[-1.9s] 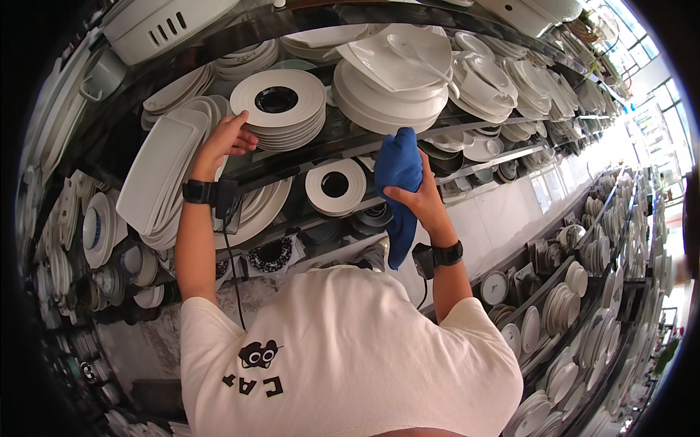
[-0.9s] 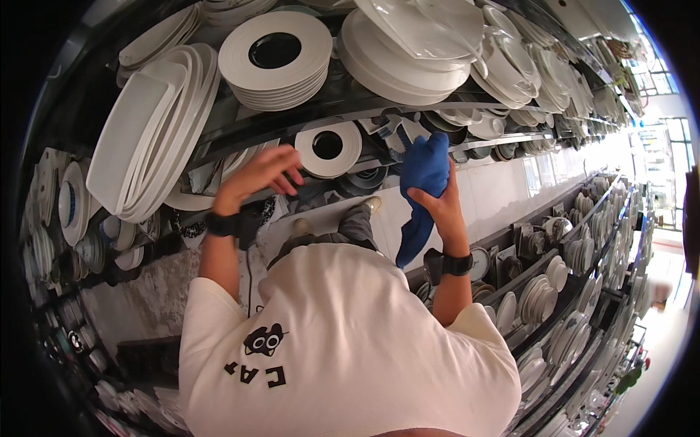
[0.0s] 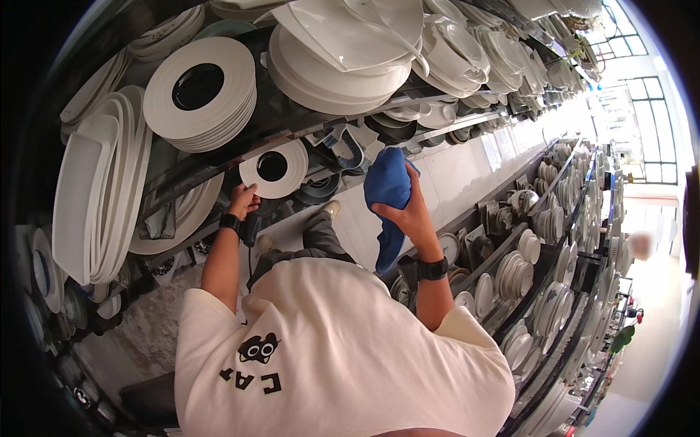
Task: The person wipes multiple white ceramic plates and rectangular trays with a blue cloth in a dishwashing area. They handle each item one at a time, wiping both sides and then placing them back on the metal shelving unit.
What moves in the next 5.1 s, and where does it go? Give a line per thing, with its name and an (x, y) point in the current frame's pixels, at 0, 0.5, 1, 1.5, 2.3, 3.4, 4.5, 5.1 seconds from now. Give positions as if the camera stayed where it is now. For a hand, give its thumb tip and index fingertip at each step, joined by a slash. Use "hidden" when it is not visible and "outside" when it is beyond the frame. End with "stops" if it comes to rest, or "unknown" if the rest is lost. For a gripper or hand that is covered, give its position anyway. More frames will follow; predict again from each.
blue cloth: (388, 192) (380, 196) (372, 200) (382, 203) (277, 217) (269, 186) (316, 177) (336, 189)
white plate with black center: (272, 167) (267, 177) (302, 217) (327, 228) (280, 212) (265, 256) (267, 229) (262, 203)
left hand: (257, 185)/(257, 188) (249, 191)/(250, 187) (264, 214)/(270, 206) (297, 214)/(301, 184) (215, 198)/(260, 174) (231, 237)/(250, 199) (225, 231)/(221, 204) (202, 213)/(206, 187)
right hand: (374, 207)/(399, 162) (366, 212)/(393, 164) (365, 206)/(386, 172) (366, 214)/(390, 172) (284, 247)/(289, 210) (271, 230)/(267, 156) (307, 222)/(319, 143) (318, 207)/(344, 142)

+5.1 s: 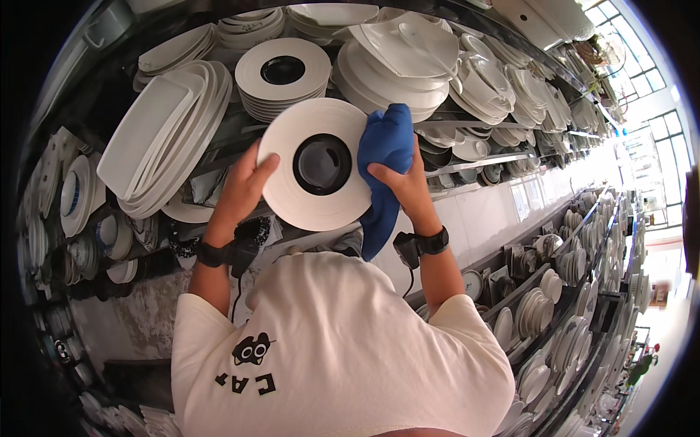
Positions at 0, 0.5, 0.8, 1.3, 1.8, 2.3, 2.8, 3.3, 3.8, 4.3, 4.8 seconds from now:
blue cloth: (386, 158) (392, 165) (391, 171) (389, 179) (385, 179) (402, 191) (418, 190) (415, 193) (406, 198) (393, 204) (394, 174)
white plate with black center: (322, 164) (273, 75) (274, 72) (280, 65) stops
white plate with black center: (322, 165) (322, 165) (322, 165) (322, 165) (322, 165) (322, 165) (322, 165) (323, 162) (317, 174) (359, 200) (358, 182)
left hand: (273, 151)/(278, 139) (235, 81)/(242, 76) (244, 77)/(249, 74) (248, 71)/(260, 78) (248, 84)/(244, 104) (295, 177)/(294, 190) (306, 179)/(304, 191) (306, 181)/(306, 184) (294, 183)/(297, 184) (335, 197)/(341, 197) (341, 162)/(351, 158)
right hand: (370, 168)/(395, 126) (377, 177)/(404, 137) unknown

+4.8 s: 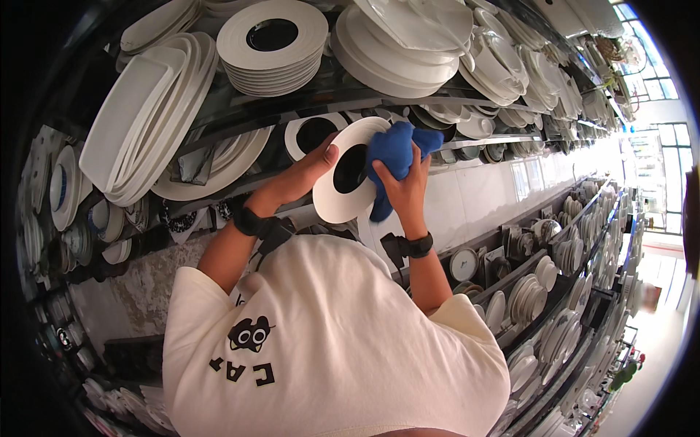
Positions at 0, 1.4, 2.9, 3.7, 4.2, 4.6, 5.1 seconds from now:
blue cloth: (394, 155) (367, 168) (392, 116) (408, 128) (430, 146) (424, 150) (419, 151)
white plate with black center: (351, 169) (325, 220) (371, 122) (310, 161) (317, 144) (320, 139) (320, 139)
left hand: (334, 144)/(346, 137) (326, 170)/(354, 162) (303, 160)/(295, 145) (277, 193)/(282, 194) (297, 166)/(303, 166) (302, 160)/(307, 161) (302, 159)/(303, 170)
right hand: (377, 163)/(406, 139) (360, 191)/(390, 144) (379, 139)/(399, 84) (399, 154)/(420, 99) (423, 170)/(445, 124) (419, 172)/(440, 126) (417, 175)/(435, 130)

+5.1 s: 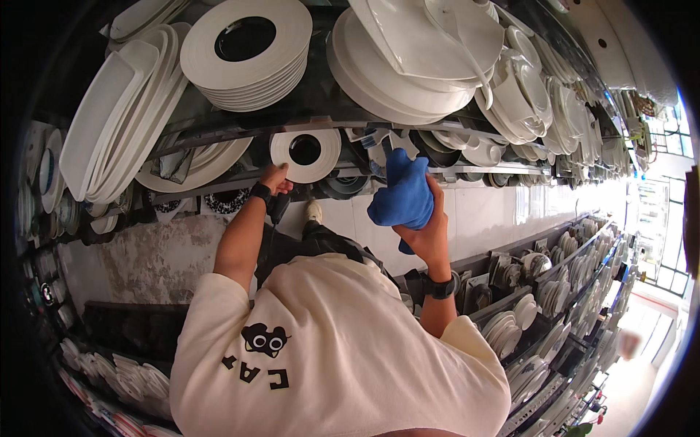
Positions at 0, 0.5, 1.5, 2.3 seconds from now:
blue cloth: (401, 194) (384, 179) (398, 172) (393, 176)
left hand: (288, 163)/(288, 174) (275, 170)/(274, 175) (196, 62)/(193, 82) (188, 55)/(197, 61)
right hand: (394, 221)/(426, 173) (376, 208)/(407, 155) (387, 199)/(422, 149) (380, 202)/(418, 152)

